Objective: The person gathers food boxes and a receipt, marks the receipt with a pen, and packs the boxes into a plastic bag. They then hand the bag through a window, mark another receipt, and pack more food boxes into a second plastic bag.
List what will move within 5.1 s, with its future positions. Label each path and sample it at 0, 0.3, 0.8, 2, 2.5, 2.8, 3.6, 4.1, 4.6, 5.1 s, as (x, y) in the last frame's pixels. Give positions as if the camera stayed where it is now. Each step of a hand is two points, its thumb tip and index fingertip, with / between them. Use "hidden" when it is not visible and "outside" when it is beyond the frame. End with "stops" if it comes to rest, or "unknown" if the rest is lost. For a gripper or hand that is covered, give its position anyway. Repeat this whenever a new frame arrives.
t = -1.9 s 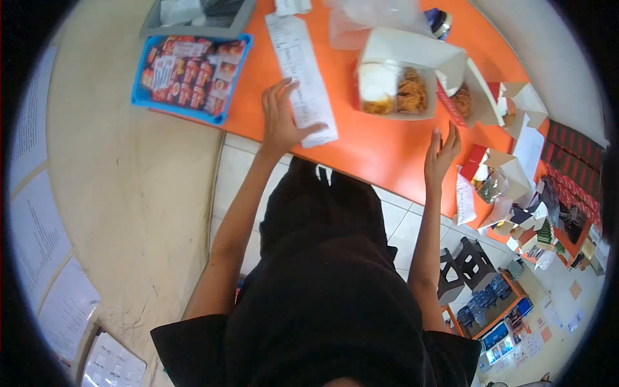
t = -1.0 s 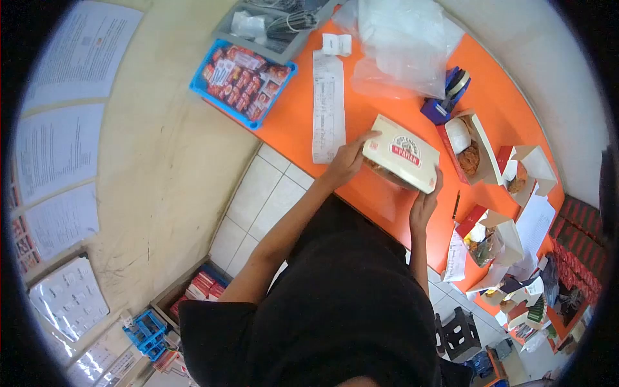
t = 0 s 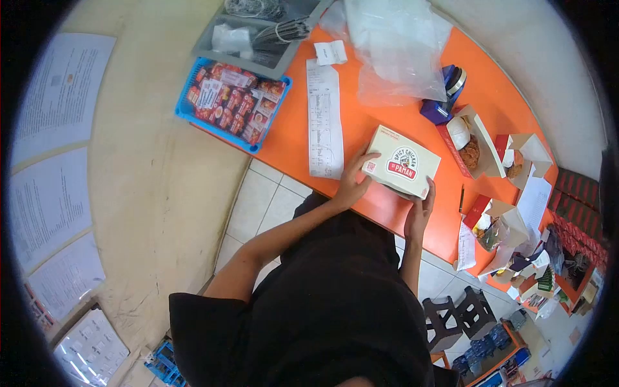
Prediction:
cream and red chicken box: (400, 163) (402, 164) (402, 164) hidden hidden hidden hidden hidden hidden (388, 151)
cream and red chicken box: (470, 142) (470, 142) (470, 142) (407, 163) (410, 172) (409, 169) stops
clear plastic bag: hidden hidden hidden hidden hidden hidden hidden hidden (395, 53) (387, 25)
left hand: (375, 178)/(380, 153) (376, 178)/(381, 154) (371, 167)/(381, 163) (373, 172)/(365, 159) (361, 154)/(379, 142) (348, 148)/(373, 140) (375, 188)/(375, 160) (367, 181)/(377, 167) (381, 57)/(390, 44) outside
right hand: (415, 192)/(429, 175) (418, 198)/(425, 182) (421, 196)/(417, 185) (430, 203)/(433, 193) (454, 200)/(459, 185) (461, 196)/(465, 181) (416, 201)/(434, 179) (435, 198)/(432, 185) (407, 70)/(401, 55) (394, 40)/(394, 34)

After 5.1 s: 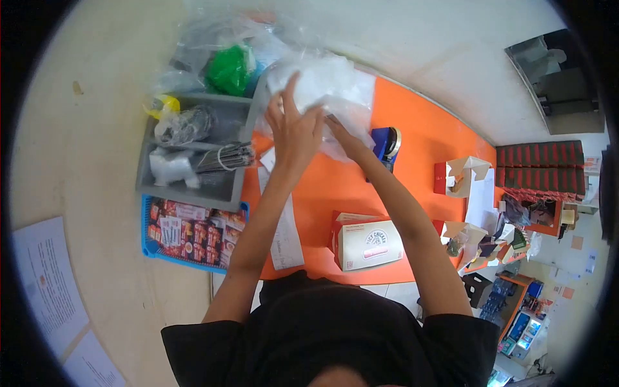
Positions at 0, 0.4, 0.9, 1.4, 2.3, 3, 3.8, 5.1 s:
cream and red chicken box: (339, 235) (339, 235) (339, 235) (339, 235) (339, 235) (339, 235) (339, 235) (350, 215)
cream and red chicken box: (370, 243) (370, 243) (370, 243) (370, 243) (370, 243) (387, 267) (341, 340) (412, 210)
clear plastic bag: (324, 121) (337, 118) (412, 176) (397, 249) (328, 324) (341, 290) (369, 373) (428, 234)
left hand: (311, 106)/(317, 90) (338, 131)/(336, 121) (352, 136)/(352, 125) (418, 260)/(411, 246) (251, 384)/outside (350, 301)/(348, 284) (368, 380)/(386, 379) (368, 258)/(364, 246)
right hand: (326, 122)/(325, 113) (339, 130)/(335, 123) (509, 207)/(501, 178) (518, 272)/(519, 260) (455, 290)/(461, 258) (410, 259)/(391, 253) (377, 344)/(386, 323) (425, 261)/(424, 257)

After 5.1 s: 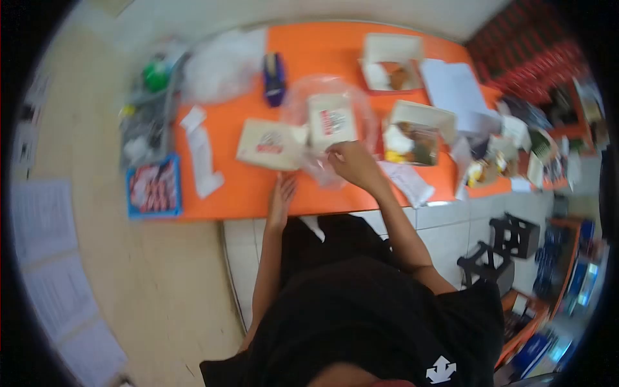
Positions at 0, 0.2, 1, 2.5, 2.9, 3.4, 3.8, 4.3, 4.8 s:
cream and red chicken box: (271, 145) (269, 147) (351, 163) (224, 149) stops
clear plastic bag: (329, 126) (332, 128) (314, 117) (253, 131) stops
thin clear plastic glove: hidden hidden hidden hidden (124, 151) (133, 151) (122, 174) (150, 149) (209, 85)
left hand: (279, 177)/(284, 169) (255, 156)/(256, 153) (306, 142)/(290, 109) (135, 136)/(125, 128) (116, 143)/(116, 140) (131, 146)/(128, 141) (123, 170)/(118, 171) (154, 156)/(148, 146) (186, 112)/(181, 108)
right hand: (331, 157)/(335, 156) (253, 129)/(259, 114) (360, 129)/(354, 123) (279, 106)/(281, 78) (285, 113)/(307, 69) (295, 103)/(314, 67) (258, 99)/(276, 76) (161, 177)/(154, 137) (221, 113)/(221, 103)

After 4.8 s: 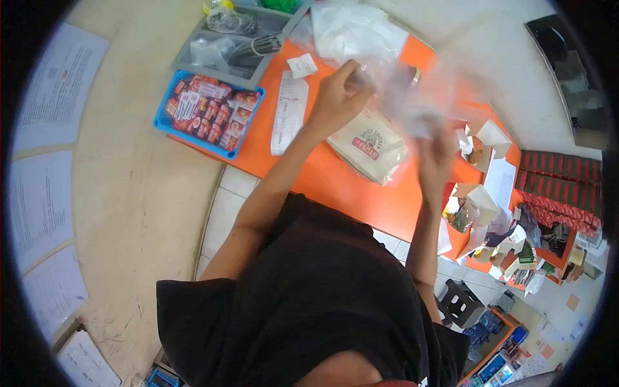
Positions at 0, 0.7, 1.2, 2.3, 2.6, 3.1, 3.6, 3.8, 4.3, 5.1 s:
cream and red chicken box: (368, 144) (368, 144) (368, 144) (380, 122) (401, 123) (408, 142) (408, 142) (408, 142) (443, 167) (427, 194)
clear plastic bag: (372, 143) (384, 137) (379, 129) (391, 112) (405, 117) (398, 119) (391, 144) (393, 139) (408, 157) (415, 204)
thin clear plastic glove: (426, 97) (392, 79) (411, 109) hidden hidden hidden hidden hidden hidden hidden
left hand: (373, 88)/(363, 75) (396, 94)/(391, 70) (414, 118)/(412, 97) (345, 88)/(353, 95) (383, 107)/(380, 85) (396, 144)/(385, 83) (407, 155)/(403, 121) (415, 136)/(407, 115) (430, 191)/(439, 177) (467, 176)/(463, 158)
right hand: (421, 132)/(421, 120) (373, 118)/(372, 100) (360, 106)/(361, 90) (435, 143)/(421, 130) (428, 135)/(445, 120) (418, 111)/(412, 107) (388, 149)/(423, 134) (394, 136)/(407, 122) (446, 169)/(441, 148) (369, 196)/(366, 161)

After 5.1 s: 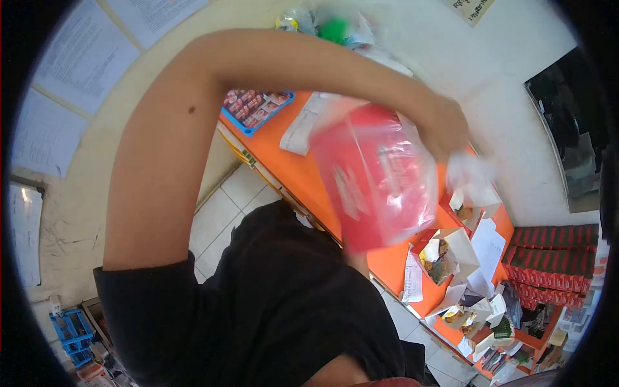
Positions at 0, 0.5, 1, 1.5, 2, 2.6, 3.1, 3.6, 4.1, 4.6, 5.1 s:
cream and red chicken box: (399, 174) (371, 156) (333, 165) stops
clear plastic bag: (385, 176) (366, 165) (338, 180) (335, 175) (327, 171) (332, 161) (328, 163) (325, 163) stops
left hand: (434, 156)/(433, 145) (376, 175)/(375, 169) (351, 148)/(360, 147) (337, 166)/(342, 163) (323, 178)/(330, 168) (339, 157)/(337, 149) (333, 159)/(331, 153) (332, 158)/(332, 152) (330, 163)/(331, 161) (330, 160)/(331, 159) (327, 171)/(329, 166)
right hand: (347, 166)/(353, 144) (413, 122)/(398, 118) (284, 74)/(287, 74) (315, 76)/(319, 71) (346, 178)/(348, 172) (336, 176)/(338, 166) (343, 168)/(338, 163) (336, 165)/(350, 153) (337, 162)/(339, 156) (336, 163)/(339, 157) (346, 167)/(345, 168)

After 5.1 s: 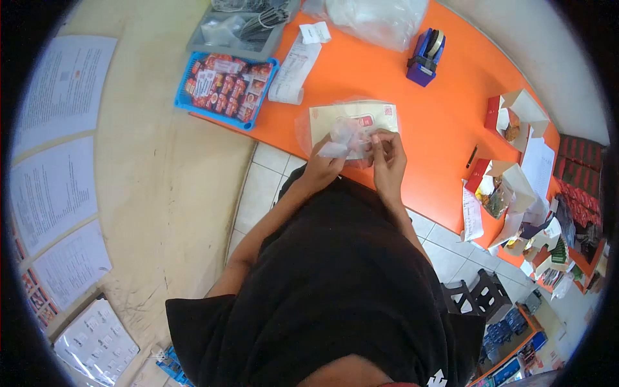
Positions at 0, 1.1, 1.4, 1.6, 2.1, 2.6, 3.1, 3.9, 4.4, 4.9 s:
cream and red chicken box: (353, 126) (358, 127) (439, 132) (466, 119) stops
long paper receipt: (295, 68) (296, 64) (321, 104) (324, 111) (331, 127) (333, 126) (333, 126) (333, 126) (333, 126) (414, 155)
clear plastic bag: (347, 132) (353, 129) (434, 132) (461, 120) stops
left hand: (352, 145)/(352, 136) (310, 87)/(303, 70) (317, 138)/(322, 122) (321, 152)/(327, 128) (327, 171)/(330, 156) (366, 99)/(366, 82) (408, 85)/(398, 59) (410, 79)/(407, 83) (321, 86)/(317, 82) (427, 89)/(429, 89)
right hand: (373, 137)/(372, 136) (325, 158)/(324, 121) (409, 144)/(428, 117) (391, 128)/(411, 107) (393, 68)/(423, 53) (403, 55)/(432, 56) (417, 65)/(412, 72) (393, 164)/(386, 167) (370, 146)/(373, 152) (455, 186)/(457, 188)

